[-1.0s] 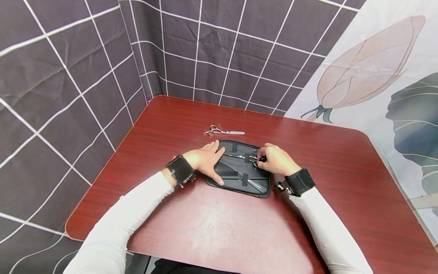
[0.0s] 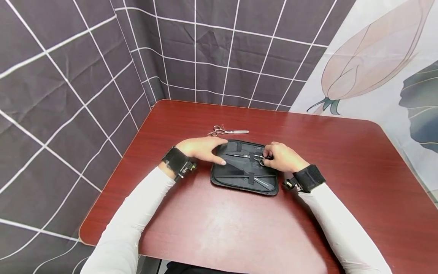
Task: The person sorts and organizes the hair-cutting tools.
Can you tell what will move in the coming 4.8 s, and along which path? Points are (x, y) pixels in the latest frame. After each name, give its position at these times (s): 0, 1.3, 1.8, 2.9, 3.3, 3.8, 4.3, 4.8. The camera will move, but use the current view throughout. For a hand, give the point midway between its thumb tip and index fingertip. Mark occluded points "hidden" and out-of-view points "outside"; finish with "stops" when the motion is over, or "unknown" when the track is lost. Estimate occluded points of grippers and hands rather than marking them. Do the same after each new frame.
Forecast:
silver thinning shears: (227, 132) (227, 132) (228, 132) (223, 136) (220, 137) (218, 138) (218, 142) (219, 144)
left hand: (229, 152) (222, 128) (218, 134) (212, 139) (209, 139) (205, 138) stops
right hand: (270, 160) (270, 160) (270, 160) (277, 161) stops

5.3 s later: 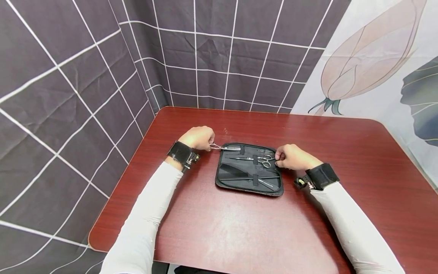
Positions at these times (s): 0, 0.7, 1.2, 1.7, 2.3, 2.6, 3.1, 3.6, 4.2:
silver thinning shears: (222, 148) (229, 148) (233, 148) (235, 149) (236, 149) (237, 150) (240, 150) (241, 149) (246, 150)
left hand: (209, 147) (214, 147) (219, 148) (222, 148) (223, 148) (223, 148) (225, 149) (227, 150) (232, 150)

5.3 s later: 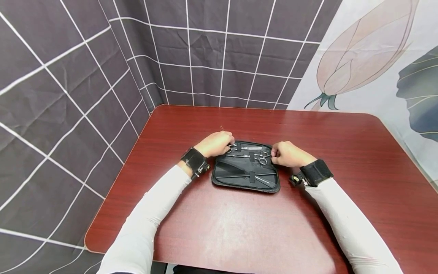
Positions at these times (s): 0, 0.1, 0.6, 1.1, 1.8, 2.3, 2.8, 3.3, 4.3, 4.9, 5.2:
black zippered tool case: (246, 166) (246, 166) (246, 166) (246, 166) (246, 166) (246, 166) (246, 166) (246, 166) (246, 166) (247, 158) (248, 153)
left hand: (233, 147) (237, 147) (235, 141) (228, 142) (228, 140) (223, 147) (222, 147) (220, 146) (220, 144) (223, 139) (223, 134)
right hand: (278, 159) (278, 159) (279, 159) (278, 159) (278, 159) (278, 159) (278, 159) (278, 159) (277, 150) (278, 144) (278, 140)

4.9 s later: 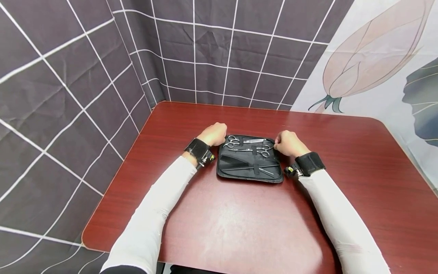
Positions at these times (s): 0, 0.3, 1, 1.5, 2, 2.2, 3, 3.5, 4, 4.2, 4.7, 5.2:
black zippered tool case: (250, 158) (251, 153) (251, 145) (251, 145) (251, 145) (250, 145) (251, 144) (251, 146) (251, 151) (250, 153) stops
left hand: (225, 138) (226, 134) (226, 127) (226, 127) (226, 125) (227, 124) (230, 120) (227, 125) (227, 133) (228, 139) (226, 150) (227, 157)
right hand: (281, 146) (282, 141) (280, 133) (280, 133) (281, 131) (282, 131) (282, 125) (284, 130) (286, 137) (286, 143) (288, 154) (288, 162)

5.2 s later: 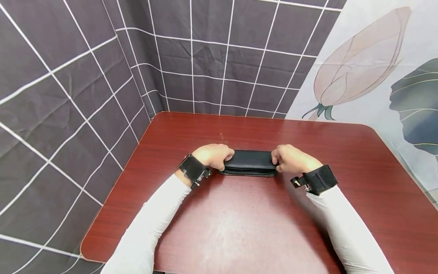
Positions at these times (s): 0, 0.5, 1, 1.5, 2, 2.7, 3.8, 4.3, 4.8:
left hand: (225, 164) (225, 166) (229, 168) (242, 166) stops
right hand: (283, 167) (282, 172) (281, 173) (285, 167) (286, 157) (283, 156) (288, 159) (289, 162) (290, 162)

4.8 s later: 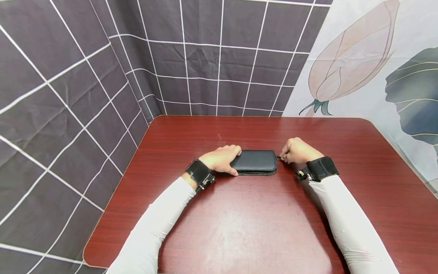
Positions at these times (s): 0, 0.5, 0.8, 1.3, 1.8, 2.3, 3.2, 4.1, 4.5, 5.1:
right hand: (288, 160) (288, 161) (289, 161) (283, 159) (283, 161) (284, 164) (285, 167) (285, 169) stops

